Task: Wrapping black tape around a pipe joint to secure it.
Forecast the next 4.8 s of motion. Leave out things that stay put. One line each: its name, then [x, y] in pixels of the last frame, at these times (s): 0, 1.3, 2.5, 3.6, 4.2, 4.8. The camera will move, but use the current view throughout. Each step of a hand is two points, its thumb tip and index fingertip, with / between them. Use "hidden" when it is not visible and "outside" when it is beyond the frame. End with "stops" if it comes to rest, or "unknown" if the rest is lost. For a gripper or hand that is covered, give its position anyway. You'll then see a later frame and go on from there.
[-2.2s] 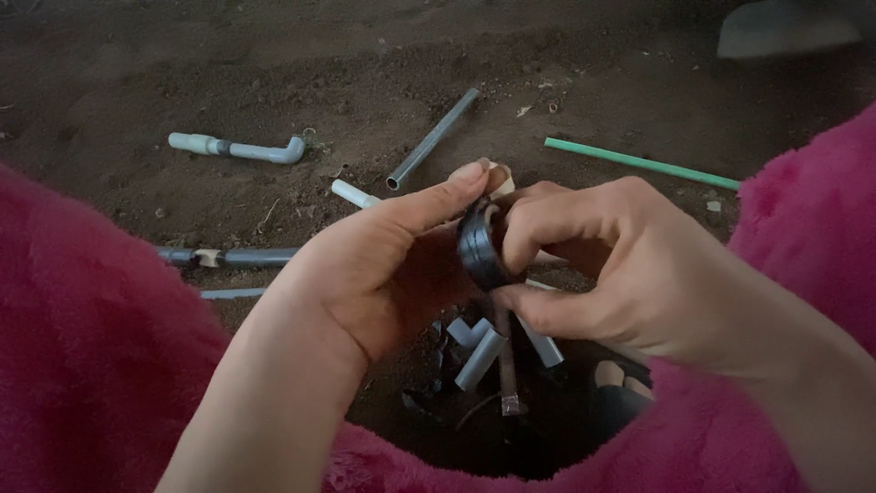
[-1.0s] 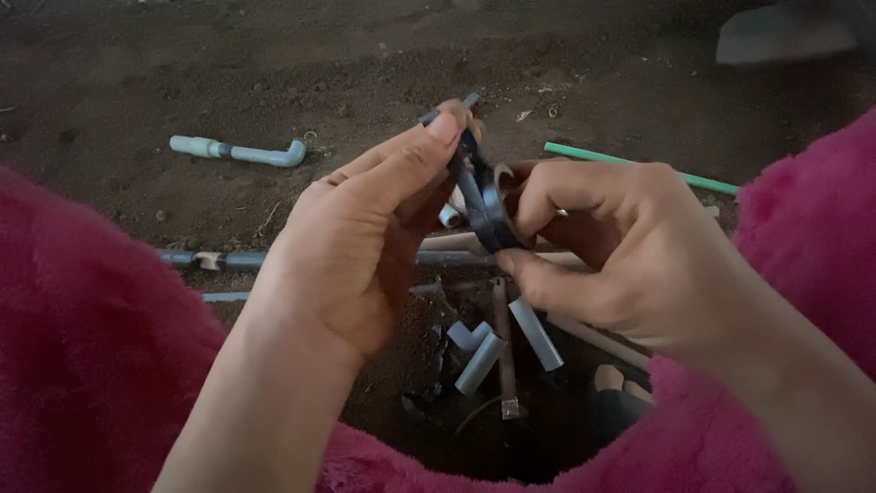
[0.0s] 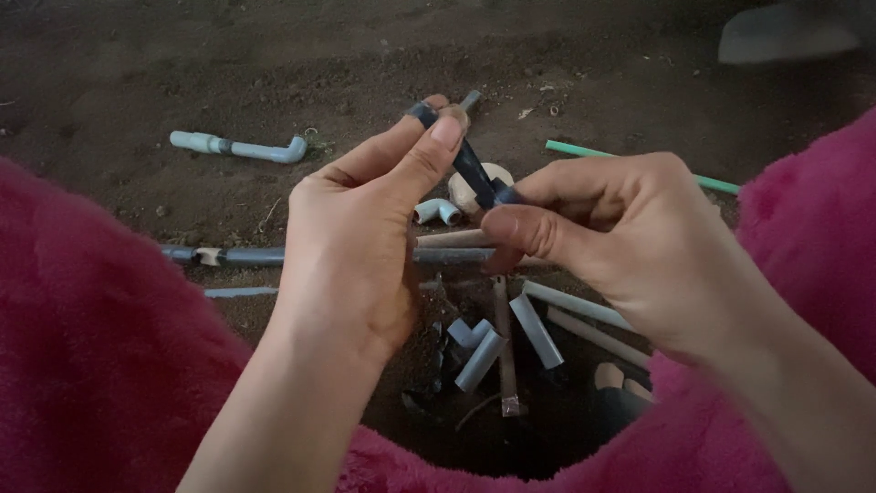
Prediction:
black tape roll: [508, 208] [496, 193] [497, 200] [577, 178] [588, 172] [575, 188]
left hand: [441, 131]/[448, 118] [427, 154]/[417, 143] [434, 154]/[444, 157] [467, 172]/[481, 190] [461, 165]/[482, 159] [464, 168]/[493, 169]
right hand: [498, 231]/[483, 230] [512, 230]/[499, 223] [506, 227]/[485, 244] [584, 177]/[589, 221] [595, 175]/[617, 225] [595, 188]/[627, 250]

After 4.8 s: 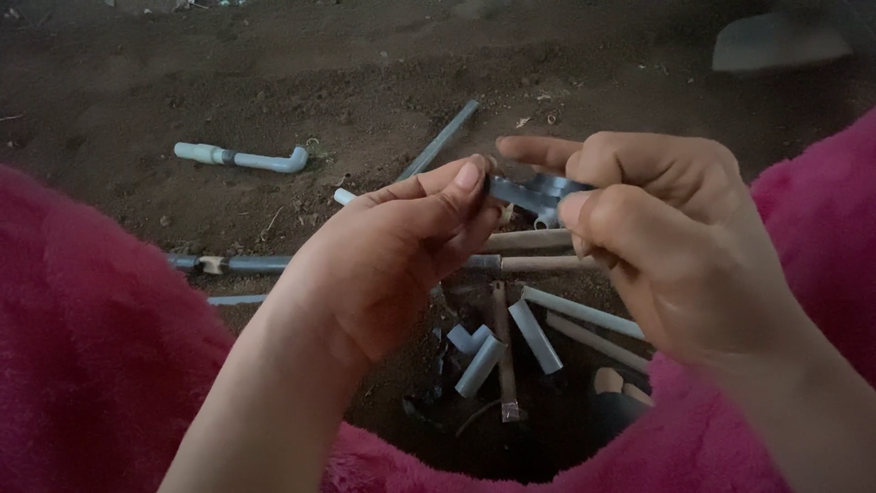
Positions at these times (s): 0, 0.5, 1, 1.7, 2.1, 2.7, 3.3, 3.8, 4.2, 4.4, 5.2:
black tape roll: [564, 197] [557, 204] [575, 180] [558, 195] [542, 194] [474, 280] [503, 265] [506, 267] [508, 283] [512, 288] [511, 296]
long joined dark gray and brown pipe: [493, 263] [493, 263] [493, 263] [493, 263] [493, 263] [493, 263] [493, 263] [534, 170] [535, 190] [539, 189] [541, 204]
left hand: [457, 178]/[486, 179] [468, 182]/[496, 182] [487, 171]/[518, 216] [502, 169]/[525, 204] [484, 155]/[487, 191] [468, 247]/[470, 257] [491, 234]/[489, 239] [512, 235]/[507, 242] [522, 248]/[508, 255] [523, 250]/[504, 244] [507, 272]/[516, 266]
right hand: [583, 198]/[613, 258] [573, 208]/[603, 266] [584, 183]/[608, 242] [567, 201]/[603, 257] [546, 214]/[567, 256] [478, 294]/[453, 318] [496, 273]/[480, 288] [511, 275]/[494, 274] [515, 289]/[500, 289] [520, 292]/[507, 293] [519, 297]/[503, 297]

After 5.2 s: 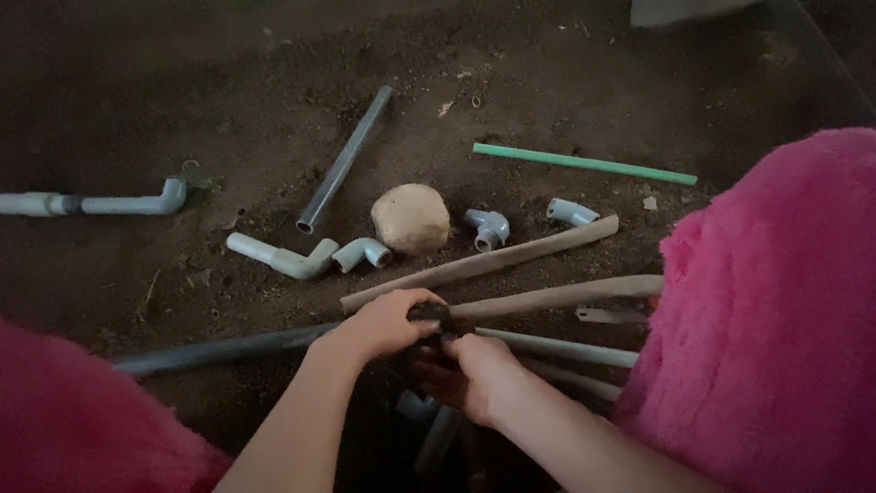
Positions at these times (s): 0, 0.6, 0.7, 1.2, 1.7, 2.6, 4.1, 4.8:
black tape roll: [438, 345] [445, 333] [447, 332] [457, 310] [470, 314] [449, 255] [452, 296] [443, 331]
long joined dark gray and brown pipe: [438, 314] [435, 289] [440, 285] [448, 282] [454, 289] [460, 288] [460, 278] [450, 284]
left hand: [428, 327]/[438, 313] [420, 303]/[428, 287] [426, 296]/[435, 280] [444, 299]/[445, 277] [454, 303]/[438, 274] [445, 239]/[441, 249] [449, 264]/[437, 300] [451, 333]/[467, 345]
right hand: [446, 345]/[430, 347] [456, 319]/[447, 321] [458, 314]/[453, 322] [450, 305]/[457, 298] [461, 295]/[474, 287] [471, 265]/[470, 274] [472, 268]/[449, 273] [464, 274]/[457, 282]

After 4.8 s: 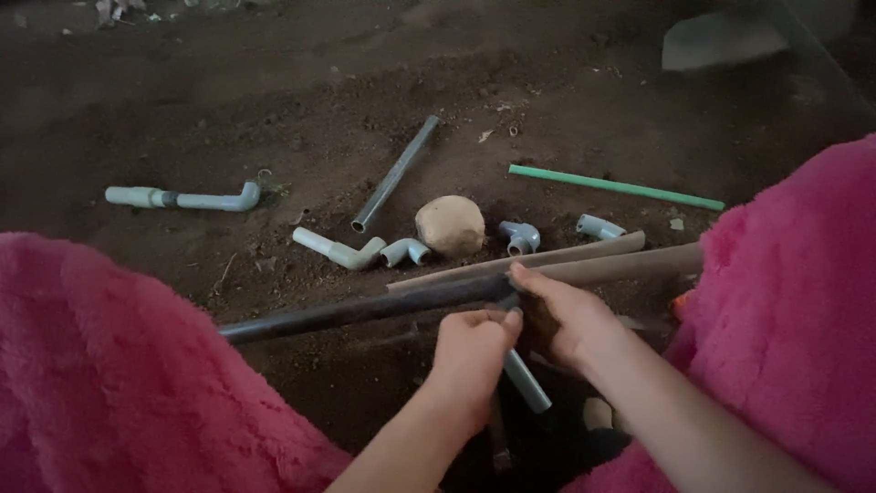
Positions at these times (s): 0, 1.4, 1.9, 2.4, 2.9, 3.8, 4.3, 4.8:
black tape roll: [504, 315] [497, 295] [499, 300] [508, 288] [490, 290] [509, 263] [499, 293] [498, 312]
left hand: [512, 317]/[525, 330] [469, 287]/[498, 260] [473, 291]/[496, 267] [482, 283]/[494, 278] [497, 273]/[489, 272] [524, 241]/[480, 234] [516, 291]/[488, 304] [511, 322]/[503, 323]
right hand: [520, 271]/[512, 280] [490, 290]/[509, 284] [497, 296]/[524, 291] [510, 282]/[519, 284] [531, 265]/[553, 301] [530, 266]/[514, 281] [539, 253]/[517, 271] [500, 275]/[492, 280]

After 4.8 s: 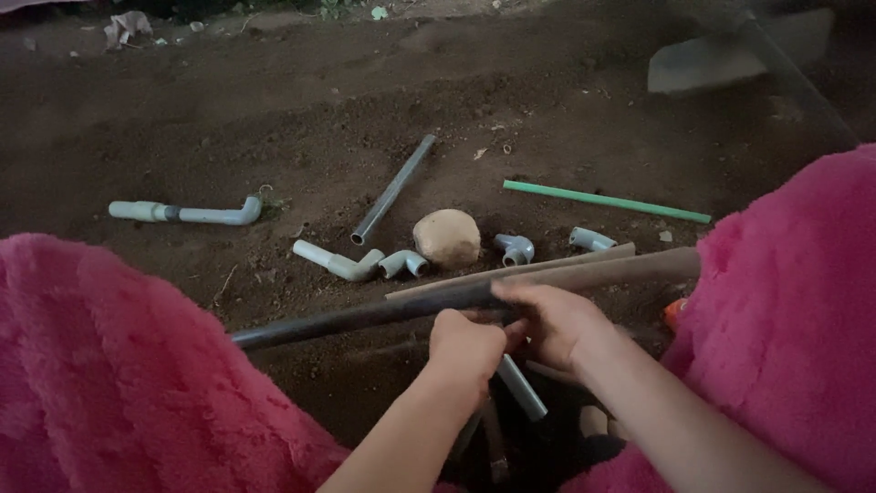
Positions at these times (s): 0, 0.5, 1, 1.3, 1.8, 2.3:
black tape roll: [502, 323] [494, 297] [508, 325] [500, 337] [511, 324] [540, 341]
long joined dark gray and brown pipe: [497, 289] [494, 296] [499, 304] [496, 304] [497, 300] [468, 269]
left hand: [514, 332]/[507, 334] [500, 285]/[498, 293] [519, 314]/[499, 317] [515, 312]/[501, 311] [512, 295]/[502, 302] [482, 279]/[466, 262]
right hand: [503, 287]/[496, 292] [486, 303]/[501, 300] [501, 334]/[522, 341] [498, 330]/[482, 326] [516, 321]/[506, 337] [543, 324]/[535, 318]

